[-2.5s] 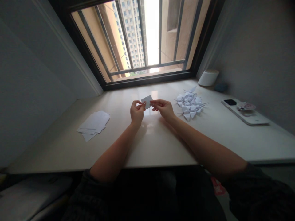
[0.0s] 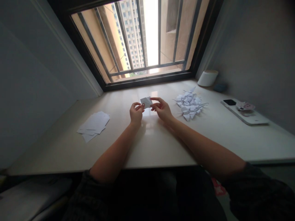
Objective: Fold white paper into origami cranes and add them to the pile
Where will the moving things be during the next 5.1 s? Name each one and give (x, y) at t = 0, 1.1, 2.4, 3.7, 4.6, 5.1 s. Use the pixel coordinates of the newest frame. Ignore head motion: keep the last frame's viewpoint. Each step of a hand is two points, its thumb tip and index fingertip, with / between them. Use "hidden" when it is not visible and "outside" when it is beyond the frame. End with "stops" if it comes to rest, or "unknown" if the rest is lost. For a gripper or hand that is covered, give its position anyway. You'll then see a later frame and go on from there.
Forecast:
left hand: (145, 104)/(140, 105) (149, 104)/(148, 102) (146, 102)/(145, 104) (148, 103)/(143, 101) (145, 102)/(140, 105) (150, 105)/(140, 100)

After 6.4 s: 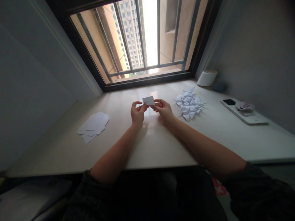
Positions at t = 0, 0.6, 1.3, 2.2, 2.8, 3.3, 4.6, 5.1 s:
left hand: (147, 103)/(142, 104) (141, 103)/(140, 102) (146, 104)/(146, 101) (149, 104)/(148, 103) (148, 104)/(148, 102) stops

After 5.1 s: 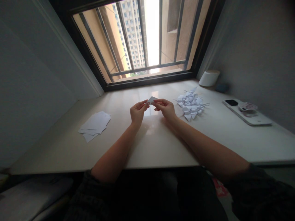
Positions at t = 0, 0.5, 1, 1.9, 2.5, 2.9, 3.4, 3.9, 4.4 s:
left hand: (149, 103)/(147, 100) (152, 105)/(149, 101) (152, 105)/(148, 102) (152, 105)/(148, 102) (153, 106)/(150, 103) (152, 105)/(148, 103) (152, 104)/(153, 107) (154, 105)/(155, 109) (155, 106)/(156, 109)
right hand: (153, 103)/(155, 102) (154, 102)/(158, 103) (154, 103)/(158, 103) (153, 104)/(156, 100) (154, 104)/(162, 103) (155, 102)/(162, 104) (156, 102)/(161, 102) (155, 101)/(155, 103) (157, 99)/(155, 104)

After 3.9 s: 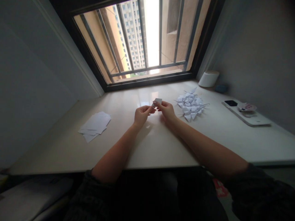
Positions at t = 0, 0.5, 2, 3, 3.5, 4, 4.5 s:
folded white origami paper: (157, 102) (157, 103) (149, 105) (150, 107) (150, 108) (148, 104) (147, 105)
left hand: (154, 106)/(155, 109) (155, 106)/(156, 110) (147, 103)/(147, 104) (150, 103)/(150, 103) (149, 103)/(150, 103) (146, 102)/(146, 101) (144, 102)/(145, 103)
right hand: (155, 102)/(155, 104) (157, 99)/(155, 105) (150, 108)/(149, 105) (149, 109)/(151, 106) (151, 108)/(153, 106) (152, 106)/(151, 105) (148, 112)/(149, 106)

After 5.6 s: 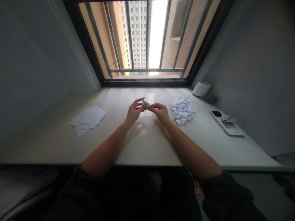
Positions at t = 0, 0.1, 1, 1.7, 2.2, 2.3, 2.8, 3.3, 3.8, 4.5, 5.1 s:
folded white origami paper: (146, 105) (146, 105) (146, 107) (147, 108) (150, 108) (150, 109) (149, 110) (148, 109) (146, 105) stops
left hand: (147, 105)/(144, 98) (147, 105)/(145, 99) (147, 104)/(145, 101) (147, 105)/(148, 104) (149, 106)/(150, 106) (150, 107)/(150, 106) (152, 109)/(151, 108) (151, 112)/(150, 109) (148, 107)/(147, 102) (145, 106)/(143, 100) (143, 105)/(142, 100)
right hand: (148, 107)/(149, 108) (147, 107)/(149, 108) (148, 106)/(150, 107) (149, 108)/(147, 103) (150, 109)/(147, 104) (150, 109)/(148, 104) (151, 110)/(148, 106) (152, 110)/(149, 105) (151, 108)/(147, 101) (152, 106)/(149, 100) (151, 107)/(148, 102)

